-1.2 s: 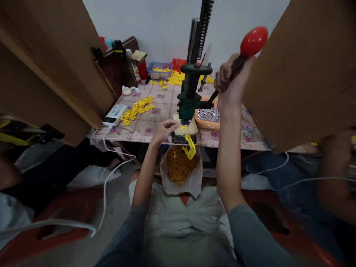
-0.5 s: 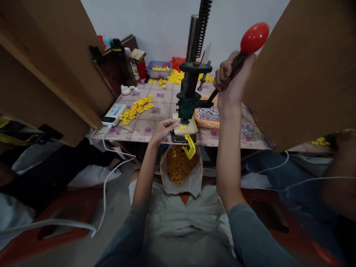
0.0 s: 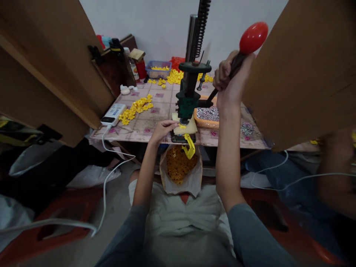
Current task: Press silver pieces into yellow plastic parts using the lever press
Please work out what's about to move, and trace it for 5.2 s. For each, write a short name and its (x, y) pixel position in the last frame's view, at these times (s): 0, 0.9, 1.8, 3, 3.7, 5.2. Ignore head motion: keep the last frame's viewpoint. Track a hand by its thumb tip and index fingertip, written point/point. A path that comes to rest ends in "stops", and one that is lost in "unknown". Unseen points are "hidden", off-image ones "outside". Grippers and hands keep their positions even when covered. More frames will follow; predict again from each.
left hand: (179, 124)/(178, 123) (169, 109)/(184, 103) (169, 112)/(184, 106) (165, 115)/(183, 108) (162, 117)/(181, 109) (162, 123)/(181, 117)
right hand: (274, 26)/(230, 74) (274, 31)/(229, 73) (275, 31)/(228, 74) (277, 35)/(229, 72) (281, 33)/(229, 74) (280, 33)/(229, 74)

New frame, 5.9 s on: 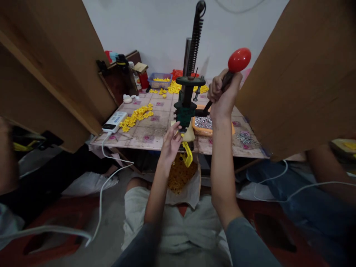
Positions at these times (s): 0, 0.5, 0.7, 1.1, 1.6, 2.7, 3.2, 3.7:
press lever with red knob: (239, 60) (241, 59) (240, 59) (241, 59) (240, 70) (242, 67) (226, 90) (227, 90)
left hand: (173, 125)/(176, 120) (181, 115)/(181, 118) (179, 116)/(180, 119) (176, 117)/(179, 119) (175, 119)/(180, 119) (179, 140)/(182, 142) (165, 150)/(174, 168) (168, 147)/(181, 147)
right hand: (261, 56)/(222, 88) (251, 55)/(222, 87) (252, 54)/(222, 88) (250, 55)/(222, 87) (255, 68)/(221, 93) (261, 65)/(221, 94) (239, 72)/(222, 91) (240, 74)/(221, 91)

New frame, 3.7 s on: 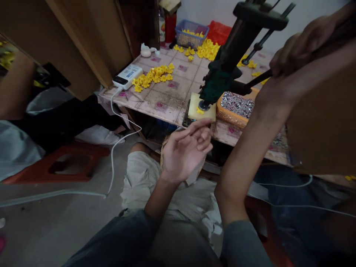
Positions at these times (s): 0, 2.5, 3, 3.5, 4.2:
press lever with red knob: (323, 49) (310, 63) (313, 60) (315, 58) (311, 59)
left hand: (188, 121)/(203, 127) (165, 119)/(172, 132) (165, 125)/(174, 139) (184, 124)/(187, 130) (183, 123)/(184, 126)

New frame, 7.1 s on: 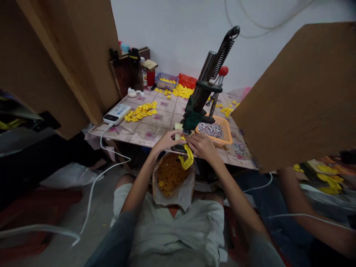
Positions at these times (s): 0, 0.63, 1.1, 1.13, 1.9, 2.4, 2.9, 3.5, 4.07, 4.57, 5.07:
press lever with red knob: (223, 71) (230, 65) (227, 68) (227, 68) (227, 68) (227, 68) (227, 68) (227, 68) (227, 68) (227, 68) (238, 64)
small yellow plastic part: (183, 138) (184, 135) (184, 135) (184, 135) (184, 135) (184, 135) (184, 135) (184, 135) (179, 146) hidden hidden
small yellow plastic part: hidden hidden hidden hidden hidden hidden hidden (180, 128) (181, 133) (183, 136) (185, 136)
pile of yellow plastic parts: (141, 112) (141, 112) (147, 108) (147, 108) (147, 116) (148, 123) stops
left hand: (186, 142)/(184, 137) (180, 129)/(179, 124) (144, 109)/(142, 102) (145, 109)/(143, 102) (158, 111)/(157, 109) (147, 108)/(149, 105) (160, 104)/(160, 96) (182, 132)/(180, 124) (183, 135)/(183, 131) (184, 140)/(183, 136) (182, 134)/(178, 124)
right hand: (187, 141)/(182, 139) (231, 67)/(210, 74) (217, 111)/(211, 111) (215, 114)/(211, 113) (205, 124)/(205, 126) (202, 129)/(201, 131) (204, 134)/(202, 135) (207, 127)/(205, 127) (189, 139)/(187, 139) (199, 134)/(193, 126) (243, 74)/(217, 81)

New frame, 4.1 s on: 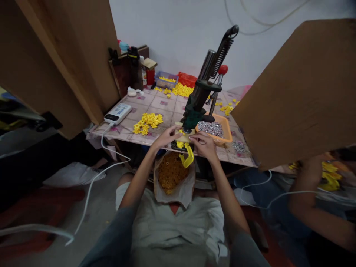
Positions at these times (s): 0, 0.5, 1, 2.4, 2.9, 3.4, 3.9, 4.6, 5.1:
press lever with red knob: (222, 70) (222, 70) (238, 62) (223, 69) (223, 69) (223, 69) (246, 65) (223, 70) (223, 70)
small yellow plastic part: (181, 132) (184, 135) (185, 135) (185, 135) (185, 139) hidden hidden hidden hidden
small yellow plastic part: hidden hidden hidden (175, 124) (181, 131) (184, 134) stops
left hand: (183, 134)/(184, 130) (185, 139)/(184, 135) (183, 133)/(179, 123) (175, 122)/(172, 123) (184, 134)/(183, 129) (186, 138)/(183, 133) (173, 123)/(170, 117) (171, 124)/(169, 122) unknown
right hand: (190, 138)/(187, 138) (199, 133)/(194, 125) (244, 73)/(217, 80) (209, 124)/(207, 127) (190, 137)/(186, 137) (195, 134)/(190, 130) (243, 85)/(218, 80) (203, 129)/(204, 133) (208, 129)/(206, 129)

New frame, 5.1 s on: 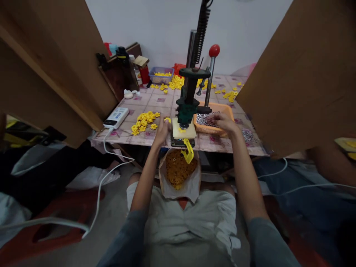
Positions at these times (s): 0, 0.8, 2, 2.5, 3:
press lever with red knob: (214, 51) (214, 51) (244, 44) (215, 52) (215, 52)
right hand: (209, 121)/(207, 121) (187, 133)/(183, 133) (247, 66)/(216, 76) (204, 113)/(205, 118) (201, 121)/(202, 123)

